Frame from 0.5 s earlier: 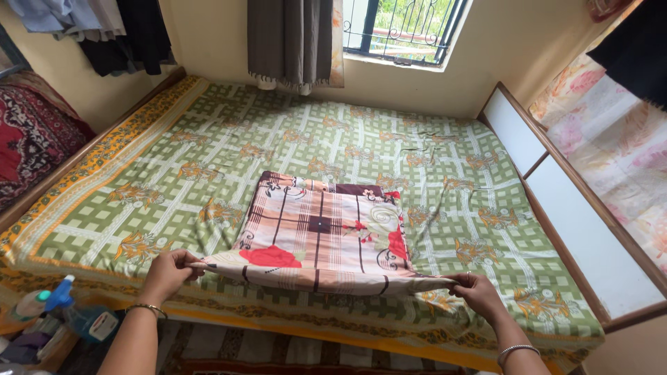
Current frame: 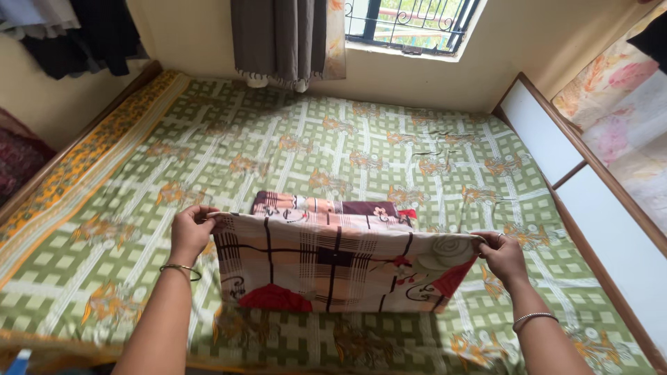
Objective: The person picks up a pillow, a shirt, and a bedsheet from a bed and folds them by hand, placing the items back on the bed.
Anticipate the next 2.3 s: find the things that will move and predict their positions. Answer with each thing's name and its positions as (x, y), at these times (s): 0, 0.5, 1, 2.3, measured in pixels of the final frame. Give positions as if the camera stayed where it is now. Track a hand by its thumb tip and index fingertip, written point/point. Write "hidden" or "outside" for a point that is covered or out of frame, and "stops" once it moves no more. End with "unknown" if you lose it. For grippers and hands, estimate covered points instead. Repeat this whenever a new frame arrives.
pink plaid bedsheet with red roses: (336, 255) (337, 226) (338, 232) (325, 229)
left hand: (216, 217)/(218, 212) (245, 172)/(243, 164) (240, 253)/(216, 268) (163, 186)/(144, 187)
right hand: (480, 244)/(472, 235) (445, 186)/(446, 181) (432, 255)/(445, 260) (470, 185)/(489, 179)

